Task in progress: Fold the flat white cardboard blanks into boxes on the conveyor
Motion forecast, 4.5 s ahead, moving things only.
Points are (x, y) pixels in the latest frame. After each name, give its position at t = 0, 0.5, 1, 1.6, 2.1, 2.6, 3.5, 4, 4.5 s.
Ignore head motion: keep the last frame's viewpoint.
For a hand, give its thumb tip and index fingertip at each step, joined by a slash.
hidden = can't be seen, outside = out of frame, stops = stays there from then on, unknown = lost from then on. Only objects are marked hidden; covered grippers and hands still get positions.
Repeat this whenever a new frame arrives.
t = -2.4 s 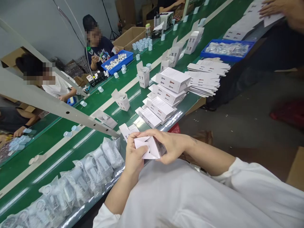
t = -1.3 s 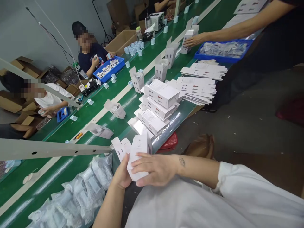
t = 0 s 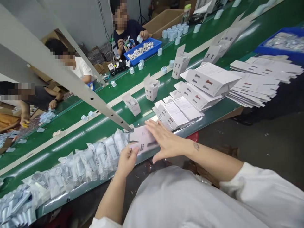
white cardboard box: (143, 139) (147, 148) (155, 152) (156, 168) (151, 178) (162, 163) (152, 164) (133, 154) (148, 164)
left hand: (137, 148)/(138, 145) (132, 146)/(131, 142) (143, 144)/(139, 140) (152, 176)/(154, 175) (142, 169)/(142, 148) (152, 187)/(162, 165) (127, 172)/(130, 137) (127, 154)/(118, 141) (135, 155)/(129, 138)
right hand: (151, 158)/(145, 126) (145, 148)/(144, 127) (147, 148)/(149, 148) (186, 196)/(131, 157) (171, 193)/(128, 178) (179, 172)/(153, 165) (171, 185)/(140, 157) (144, 180)/(130, 156) (149, 180)/(132, 159)

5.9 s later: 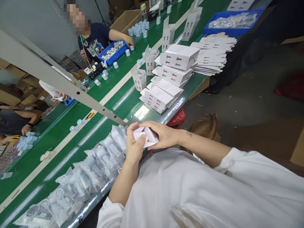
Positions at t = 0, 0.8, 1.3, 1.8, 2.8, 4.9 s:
white cardboard box: (154, 101) (154, 101) (154, 101) (154, 101) (154, 101) (149, 95)
white cardboard box: (146, 137) (135, 144) (135, 110) (130, 115) (139, 117) (123, 82)
bagged handheld fan: (120, 139) (120, 139) (120, 139) (118, 137) (137, 114) hidden
left hand: (145, 134)/(137, 124) (120, 131)/(132, 131) (146, 129)/(135, 123) (124, 147)/(118, 147) (137, 123)/(139, 119) unknown
right hand: (148, 149)/(138, 127) (144, 155)/(138, 147) (139, 107)/(139, 101) (136, 118)/(135, 115) (142, 130)/(134, 121) (151, 99)/(148, 94)

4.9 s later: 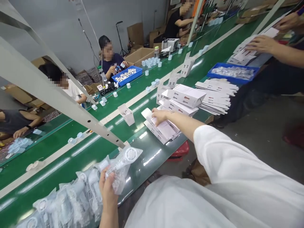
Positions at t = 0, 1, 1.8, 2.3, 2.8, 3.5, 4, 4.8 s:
white cardboard box: (154, 125) (145, 152) (116, 117) (123, 114) stops
white cardboard box: (166, 129) (166, 129) (166, 129) (166, 129) (153, 133) (148, 155) (140, 157) (141, 156)
bagged handheld fan: hidden (143, 151) (117, 120) hidden hidden hidden hidden hidden
bagged handheld fan: (102, 170) (102, 170) (109, 174) (107, 173) (114, 177) (140, 161) (132, 162) (143, 158)
right hand: (155, 128)/(153, 121) (146, 165)/(134, 147) (121, 128)/(115, 119) (136, 122)/(137, 115) (147, 133)/(148, 130) (149, 161)/(143, 155) (149, 168)/(139, 154) (146, 166)/(140, 154)

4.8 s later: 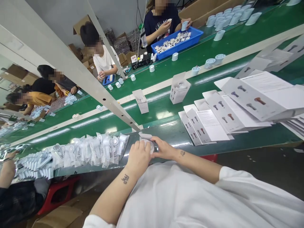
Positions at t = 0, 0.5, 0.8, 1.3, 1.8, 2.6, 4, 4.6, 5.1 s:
white cardboard box: (148, 144) (151, 142) (149, 139) (144, 142) (106, 121) (127, 109) stops
white cardboard box: (191, 128) (191, 128) (191, 128) (191, 128) (172, 131) (147, 135) (134, 142) (134, 140) (114, 137)
white cardboard box: (201, 125) (201, 125) (201, 125) (201, 125) (201, 125) (201, 125) (201, 125) (201, 125) (190, 126)
bagged handheld fan: (149, 147) (146, 142) (143, 137) hidden hidden hidden hidden hidden hidden
bagged handheld fan: (121, 148) (121, 148) (121, 148) (121, 148) (121, 148) (121, 141) (130, 142) (133, 141) hidden
left hand: (152, 157)/(149, 143) (149, 155)/(151, 153) (142, 145)/(144, 145) (142, 149)/(146, 148) (107, 124)/(106, 128) (125, 146)/(122, 142) (129, 146)/(130, 140) (133, 148)/(134, 137) (113, 147)/(116, 148)
right hand: (150, 153)/(149, 141) (154, 147)/(151, 137) (149, 146)/(146, 136) (152, 143)/(146, 132) unknown

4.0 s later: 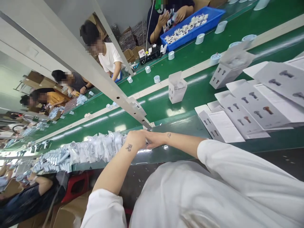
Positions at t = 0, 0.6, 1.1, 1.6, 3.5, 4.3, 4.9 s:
white cardboard box: (147, 141) (148, 138) (127, 135) (118, 113) (126, 114) stops
white cardboard box: (210, 124) (210, 124) (211, 122) (203, 127) (149, 142) (146, 140) (147, 142)
bagged handheld fan: hidden hidden hidden (126, 147) hidden (145, 139) (149, 143)
left hand: (143, 145)/(143, 139) (146, 146)/(147, 135) (126, 145)/(128, 147) (121, 118)/(123, 118) unknown
right hand: (148, 148)/(139, 138) (151, 148)/(144, 134) (193, 114)/(195, 109) (192, 118)/(195, 117) (151, 148)/(143, 137) (152, 149)/(144, 138) (153, 150)/(145, 139)

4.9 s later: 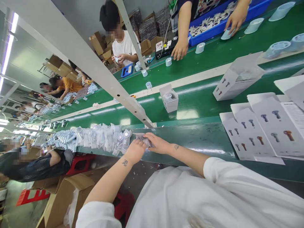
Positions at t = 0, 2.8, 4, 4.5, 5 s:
white cardboard box: (144, 141) (121, 109) stops
white cardboard box: (237, 136) (144, 138) (107, 112) (111, 113) (111, 113)
white cardboard box: (255, 132) (255, 132) hidden (156, 136) (148, 137)
bagged handheld fan: (124, 141) (141, 139) hidden hidden hidden
bagged handheld fan: hidden hidden (119, 142) (119, 142) (114, 132)
left hand: (142, 149)/(144, 147) (139, 146)/(143, 143) (109, 116)/(110, 117) (109, 123)/(110, 122) (114, 138)/(112, 135)
right hand: (149, 150)/(143, 138) (142, 147)/(139, 138) unknown

